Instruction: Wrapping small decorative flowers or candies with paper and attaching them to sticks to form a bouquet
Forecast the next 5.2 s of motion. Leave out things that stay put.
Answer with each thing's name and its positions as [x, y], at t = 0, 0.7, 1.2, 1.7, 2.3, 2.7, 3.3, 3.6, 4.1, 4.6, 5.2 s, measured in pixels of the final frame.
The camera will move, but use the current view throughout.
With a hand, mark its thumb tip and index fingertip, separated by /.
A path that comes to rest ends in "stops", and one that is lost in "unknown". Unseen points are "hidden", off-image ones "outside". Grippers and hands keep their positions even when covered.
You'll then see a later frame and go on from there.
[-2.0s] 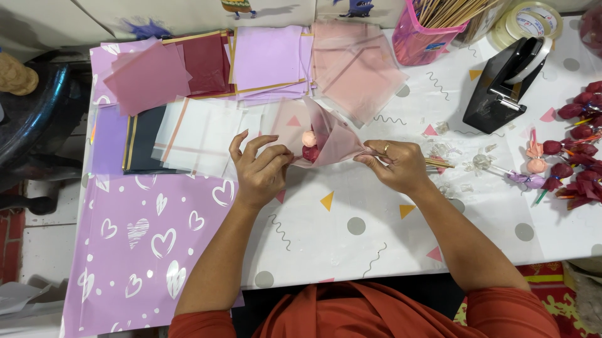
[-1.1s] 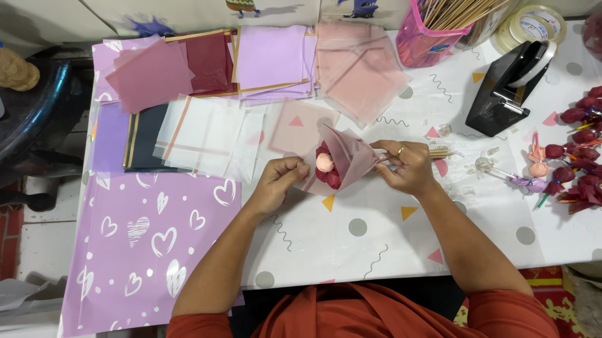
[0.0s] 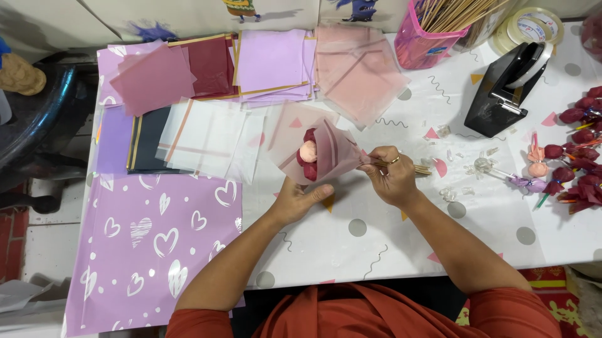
small candy bouquet on sticks in translucent pink wrap: [329, 155] [327, 156] [320, 161] [324, 158] [322, 156] [332, 132] stops
maroon wrapping sheet with gold border: [209, 67] [209, 67] [209, 67] [209, 67] [209, 67] [209, 67] [209, 67] [209, 67] [209, 67] [213, 59] [275, 119]
left hand: [334, 188]/[331, 153] [330, 195]/[305, 135] [327, 193]/[302, 127] [332, 200]/[321, 160] [327, 178]/[312, 156] [308, 162]/[304, 157] [275, 143]/[257, 130] [267, 132]/[254, 121] [221, 81]/[208, 81] [215, 85]/[216, 80] [260, 124]/[232, 113]
right hand: [359, 163]/[369, 158] [364, 154]/[373, 152] [354, 158]/[356, 154] [359, 156]/[362, 152] [356, 157]/[360, 153] [365, 146]/[371, 142] stops

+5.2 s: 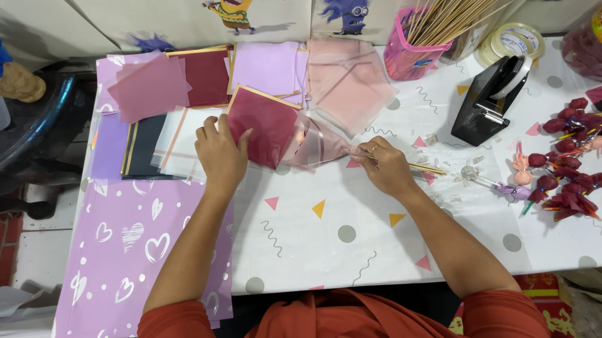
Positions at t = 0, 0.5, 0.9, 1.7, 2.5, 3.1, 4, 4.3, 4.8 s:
small candy bouquet on sticks in translucent pink wrap: [320, 144] [325, 136] [328, 137] [329, 150] [317, 166] [311, 172] [313, 180] [313, 180] [309, 177]
maroon wrapping sheet with gold border: [262, 126] [257, 122] [295, 121] [313, 130] [292, 161] [293, 162] [296, 167] [296, 168] [284, 168]
left hand: [251, 131]/[224, 120] [233, 128]/[233, 128] [273, 149]/[278, 147] [283, 170]/[291, 154] [318, 173]/[321, 150] [326, 211]/[325, 176] [333, 213]/[330, 187] [334, 210]/[329, 185] [325, 190]/[331, 179]
right hand: [354, 155]/[360, 149] [361, 151]/[365, 143] [361, 162]/[367, 156] [360, 164]/[369, 161] [351, 173]/[358, 163] [343, 179]/[351, 171] [353, 182]/[363, 165] [354, 175]/[351, 172] [338, 196]/[344, 172]

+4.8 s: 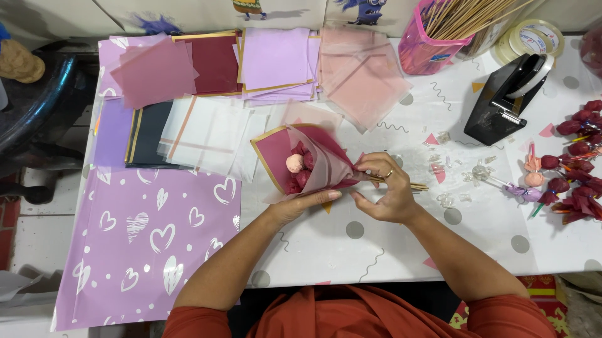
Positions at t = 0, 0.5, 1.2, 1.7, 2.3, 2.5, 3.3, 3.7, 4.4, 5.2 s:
small candy bouquet on sticks in translucent pink wrap: [322, 169] [321, 167] [323, 163] [347, 154] [332, 152] [326, 156] [332, 177] [334, 177] stops
maroon wrapping sheet with gold border: [301, 160] [299, 159] [303, 159] [321, 152] [312, 147] [308, 148] [305, 174] stops
left hand: [339, 183]/[343, 172] [344, 185]/[344, 176] [340, 199]/[331, 176] [251, 147]/[277, 125] [275, 188]/[282, 156] [336, 200]/[331, 171] [332, 194]/[339, 173] [332, 188]/[340, 173] [332, 186]/[339, 176] [333, 181]/[336, 177]
right hand: [351, 190]/[358, 166] [350, 176]/[356, 167] [357, 171]/[358, 168] [378, 163]/[379, 158] [366, 160]/[366, 158] [349, 165]/[349, 162] [345, 174]/[346, 176] [345, 174]/[347, 174] [344, 178]/[346, 172] [342, 178]/[343, 171]

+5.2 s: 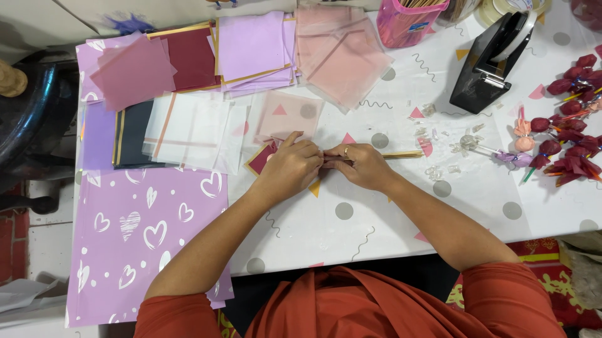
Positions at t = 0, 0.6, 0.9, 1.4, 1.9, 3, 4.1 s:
small piece of clear tape: hidden hidden hidden hidden [501, 82] [492, 101] [330, 158]
right hand: [325, 163]/[326, 155] [329, 158]/[329, 160] [332, 157]/[330, 160] [357, 133]/[353, 124] [510, 81]/[510, 89] [496, 103]/[496, 112] [337, 156]/[335, 161]

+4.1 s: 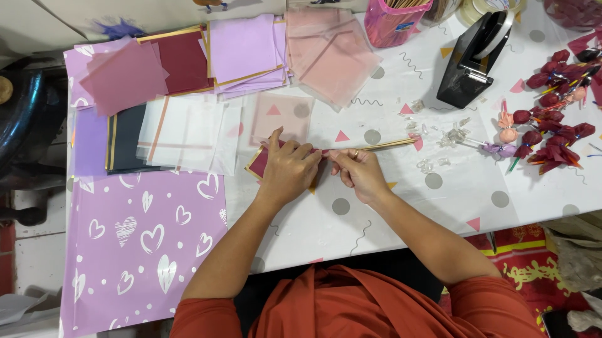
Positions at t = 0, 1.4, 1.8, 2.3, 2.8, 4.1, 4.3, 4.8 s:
small candy bouquet on sticks in translucent pink wrap: [318, 156] [317, 157] [316, 157] [313, 157] [315, 156] [315, 156] [314, 154] [305, 151]
left hand: [318, 156]/[319, 155] [316, 158]/[319, 155] [316, 159]/[318, 156] [313, 161]/[315, 157] [316, 158]/[316, 157] [316, 159]/[315, 156] [313, 157]/[312, 154] [306, 152]/[305, 147]
right hand: [332, 152]/[330, 157] [326, 152]/[331, 160] [333, 147]/[337, 173] [326, 148]/[321, 152] [330, 169]/[330, 156] [325, 161]/[331, 167] [325, 158]/[329, 164] [315, 153]/[317, 140]

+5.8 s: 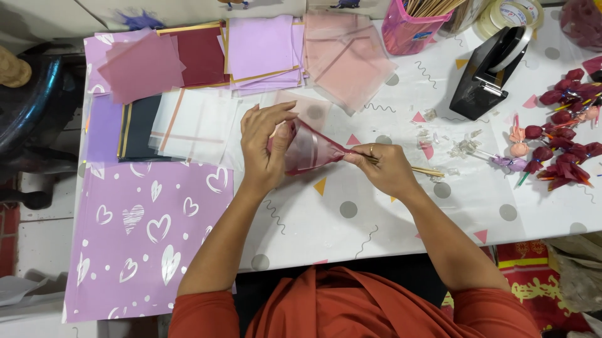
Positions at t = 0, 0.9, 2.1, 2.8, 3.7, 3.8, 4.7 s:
small candy bouquet on sticks in translucent pink wrap: [315, 150] [320, 161] [170, 184] [149, 197] [147, 179] stops
maroon wrapping sheet with gold border: [309, 147] [302, 153] [164, 184] [141, 190] [143, 170] stops
translucent pale pink square sheet: [303, 111] [303, 111] [303, 111] [303, 111] [303, 111] [299, 109] [334, 112]
left hand: [282, 125]/[297, 113] [255, 147]/[244, 135] outside outside [298, 149]/[285, 126] [296, 142]/[282, 118] [328, 134]/[336, 125]
right hand: [348, 157]/[349, 156] [354, 172]/[356, 165] [208, 195]/[210, 192] [188, 198]/[191, 199] [334, 141]/[334, 127] [352, 136]/[354, 121] [357, 113]/[367, 88]

